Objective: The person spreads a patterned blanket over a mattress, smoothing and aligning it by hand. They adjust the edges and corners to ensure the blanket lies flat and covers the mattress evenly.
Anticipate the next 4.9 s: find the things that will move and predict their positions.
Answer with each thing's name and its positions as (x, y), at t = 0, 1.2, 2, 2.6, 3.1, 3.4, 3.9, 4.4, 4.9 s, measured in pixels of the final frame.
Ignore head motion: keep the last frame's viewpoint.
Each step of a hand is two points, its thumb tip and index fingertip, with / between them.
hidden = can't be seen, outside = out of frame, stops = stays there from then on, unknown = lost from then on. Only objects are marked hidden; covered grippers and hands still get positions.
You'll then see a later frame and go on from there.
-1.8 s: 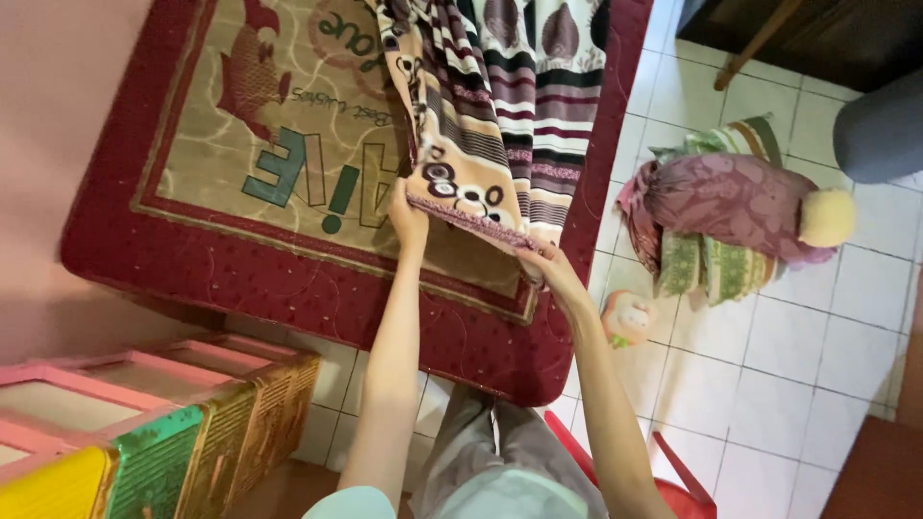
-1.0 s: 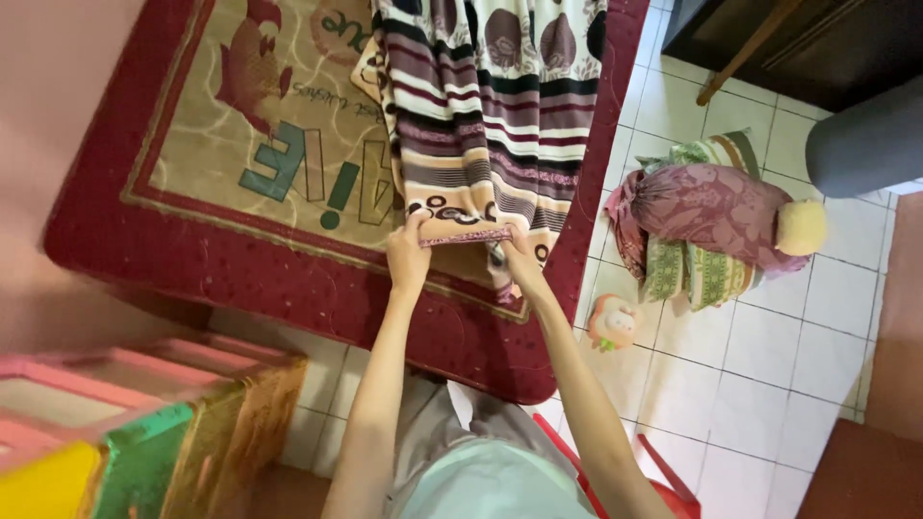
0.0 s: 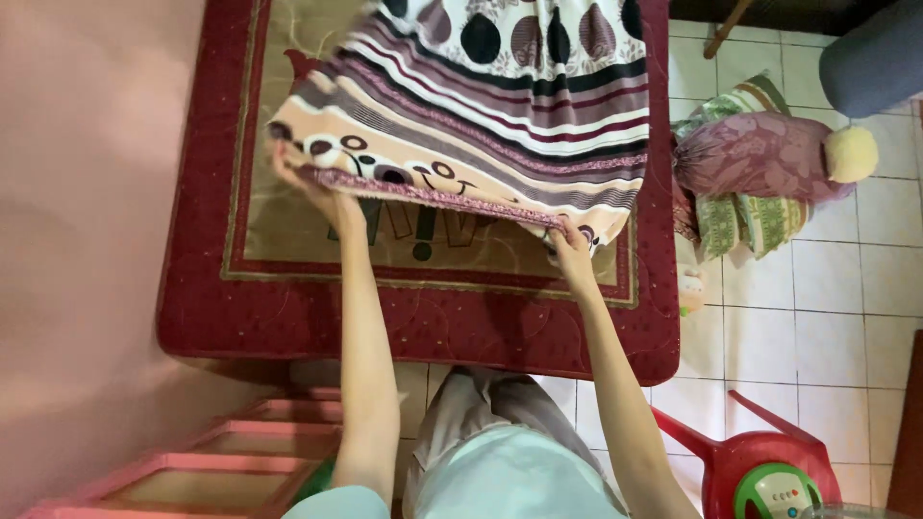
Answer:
patterned blanket with stripes and dots: (483, 115) (469, 137) outside (419, 22) (418, 106) (423, 157) (432, 213) (431, 244) (418, 251)
left hand: (317, 146)/(280, 139) (353, 311)/(340, 297) outside (315, 194)/(300, 170) (308, 265)/(296, 249) (314, 294)/(306, 280) (319, 333)/(318, 323) (312, 361)/(313, 353) (330, 363)/(318, 353)
right hand: (551, 231)/(547, 222) (542, 304)/(545, 288) outside (546, 200)/(570, 178) (544, 251)/(547, 240) (548, 287)/(547, 274) (563, 332)/(555, 322) (556, 370)/(546, 362) (539, 376)/(545, 373)

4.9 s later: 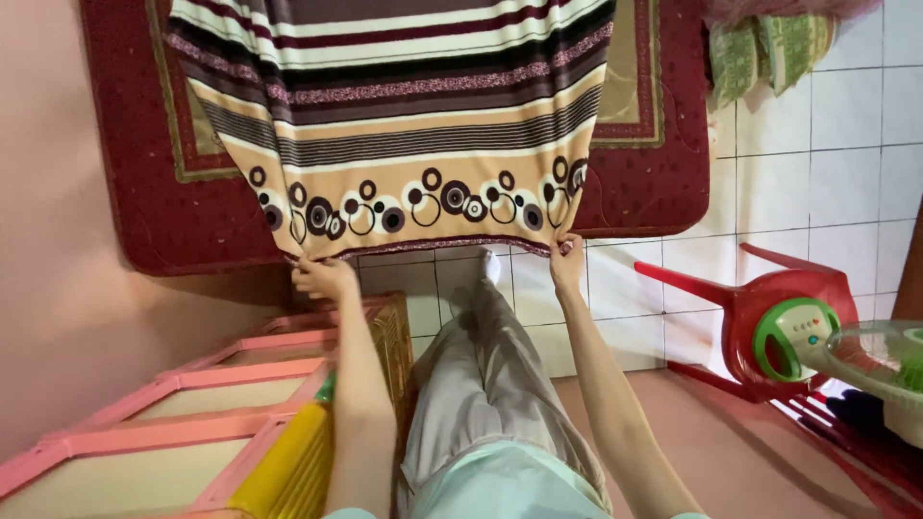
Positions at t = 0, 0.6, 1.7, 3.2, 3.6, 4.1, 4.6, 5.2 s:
patterned blanket with stripes and dots: (401, 118) (395, 104) (504, 55) (493, 97) (459, 100) (482, 76) (475, 30) (441, 3)
left hand: (329, 260)/(313, 252) (520, 246)/(524, 233) (548, 226)/(543, 224) (508, 249)/(510, 249) (533, 252)/(528, 253) (506, 195)/(495, 188) (306, 194)/(291, 196) (246, 164)/(279, 170)
right hand: (554, 242)/(560, 238) (538, 240)/(539, 238) (852, 52)/(882, 35) (755, 227)/(776, 213) (703, 234)/(721, 221) (664, 173)/(675, 154) (466, 115)/(461, 95) (371, 126)/(366, 115)

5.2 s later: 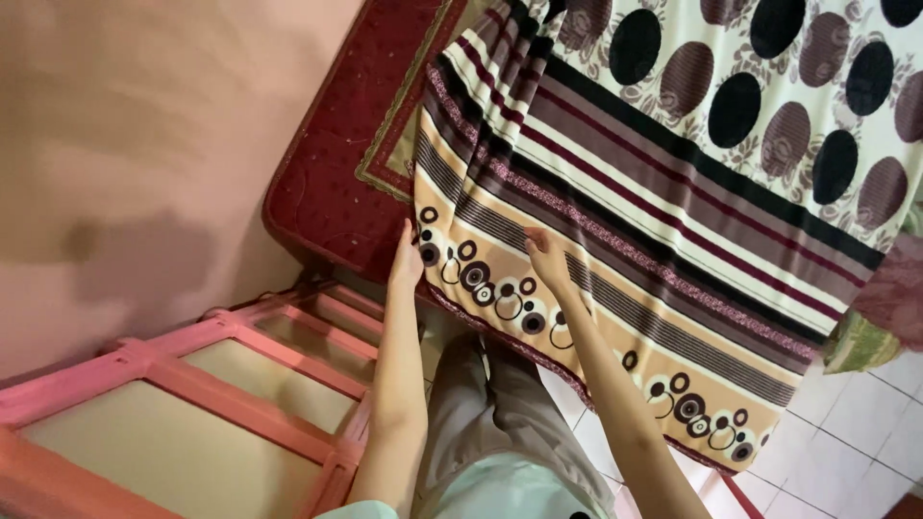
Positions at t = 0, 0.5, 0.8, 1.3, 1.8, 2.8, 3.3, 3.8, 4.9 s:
patterned blanket with stripes and dots: (649, 202) (706, 210) (700, 219) (694, 221) (701, 221) (531, 165) (491, 151) (511, 110) (533, 106)
left hand: (410, 209)/(423, 217) (598, 239)/(590, 219) (581, 219)/(576, 209) (637, 209)/(628, 185) (549, 173)/(546, 174) (267, 257)/(271, 260) (250, 272)/(254, 275) (257, 267)/(260, 271) (272, 267)/(271, 272)
right hand: (525, 241)/(525, 228) (604, 231)/(604, 228) (610, 241)/(612, 236) (610, 244)/(608, 234) (613, 245)/(612, 236) (421, 215)/(422, 205) (353, 101)/(347, 94) (399, 58)/(386, 49) (410, 62)/(403, 53)

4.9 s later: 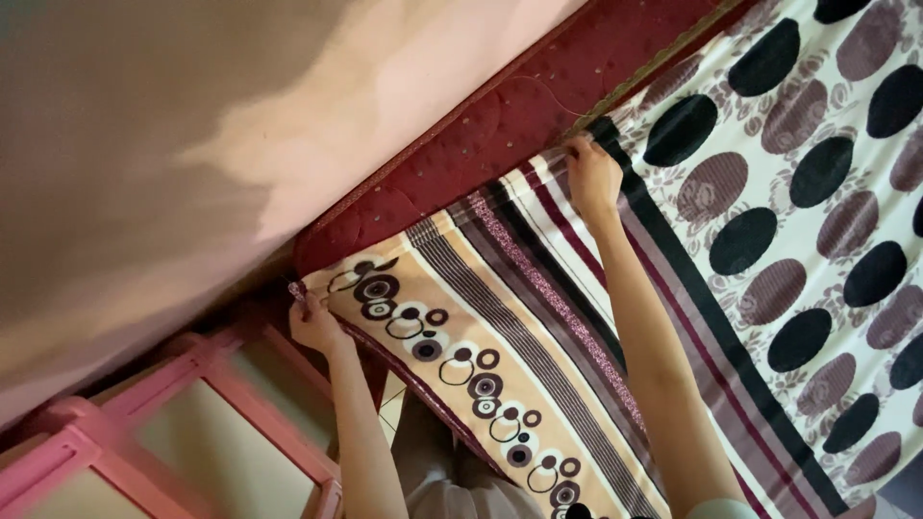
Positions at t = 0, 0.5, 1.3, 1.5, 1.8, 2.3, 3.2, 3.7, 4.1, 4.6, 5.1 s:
patterned blanket with stripes and dots: (685, 288) (660, 268) (640, 260) (636, 259) (628, 258) (624, 269) (660, 315) (654, 359) (653, 387) (634, 402) (601, 411)
left hand: (312, 292)/(306, 295) (274, 309)/(268, 305) (322, 287)/(280, 286) (328, 293)/(287, 287) (328, 283)/(303, 275) (322, 268)/(318, 268) (363, 337)/(362, 338) (404, 349)/(396, 347) (424, 368)/(418, 365) (403, 374)/(397, 374) (385, 366)/(383, 365)
right hand: (567, 158)/(566, 147) (543, 111)/(542, 99) (521, 131)/(547, 96) (512, 123)/(548, 90) (504, 129)/(536, 108) (459, 199)/(478, 172) (460, 354)/(475, 337) (472, 457)/(495, 431) (502, 475)/(515, 465) (492, 474)/(495, 463) (469, 483)/(471, 472)

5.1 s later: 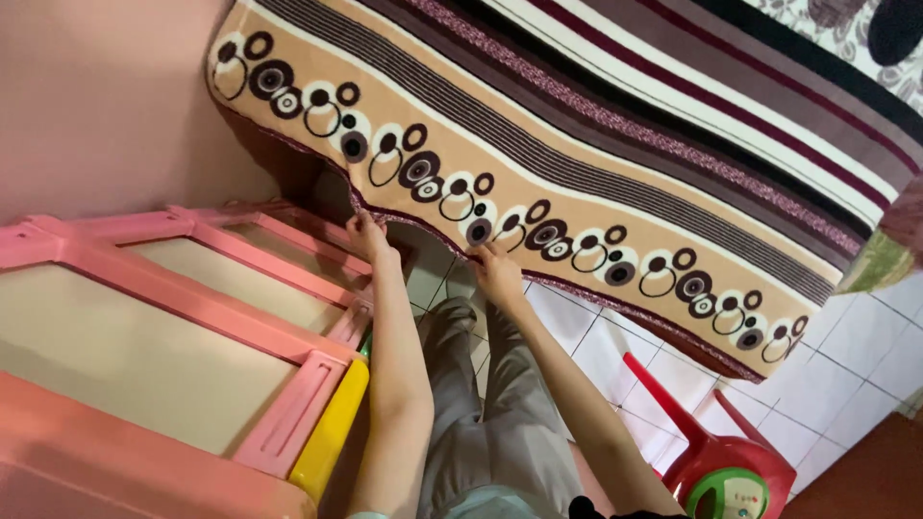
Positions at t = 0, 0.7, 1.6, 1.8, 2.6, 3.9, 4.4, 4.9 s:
patterned blanket with stripes and dots: (584, 144) (629, 90) (629, 90) (629, 90) outside outside outside outside
left hand: (363, 209)/(364, 212) (412, 150)/(399, 149) outside outside outside outside outside outside
right hand: (472, 263)/(469, 252) (516, 172)/(512, 166) outside outside outside outside outside outside

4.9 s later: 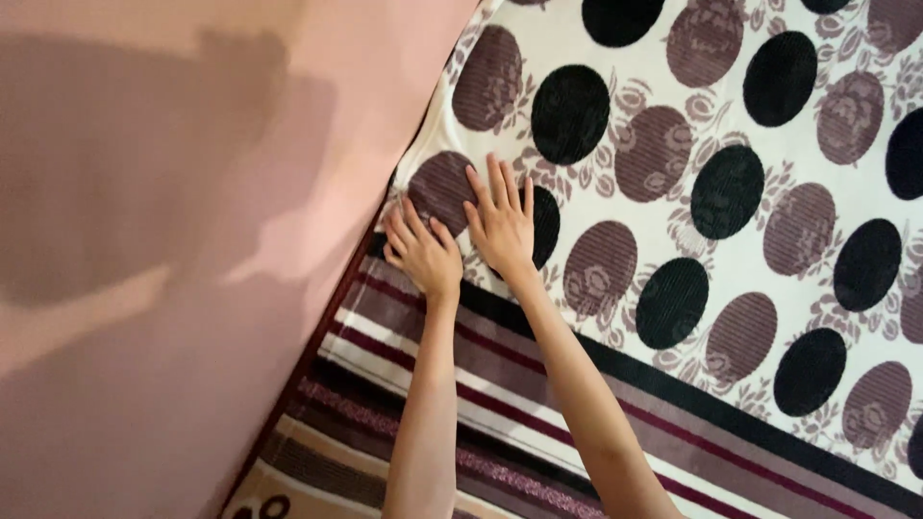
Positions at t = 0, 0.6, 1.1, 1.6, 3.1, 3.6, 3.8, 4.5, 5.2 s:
patterned blanket with stripes and dots: (635, 267) (618, 281) (611, 300) (593, 316) (599, 335) (614, 322) (610, 315) (613, 313) (615, 329)
left hand: (432, 219)/(405, 197) (429, 214)/(394, 199) (432, 262)/(400, 235) (330, 369)/(301, 362) (455, 316)/(441, 284) (428, 260)/(409, 225) (424, 251)/(399, 223) (452, 242)/(417, 208) (420, 321)/(397, 289)
right hand: (462, 204)/(465, 167) (484, 272)/(489, 239) (484, 271)/(489, 239) (459, 279)/(470, 251) (498, 320)/(509, 294) (523, 323)/(537, 291) (523, 323)/(537, 291) (523, 322)/(538, 290) (507, 338)/(521, 305)

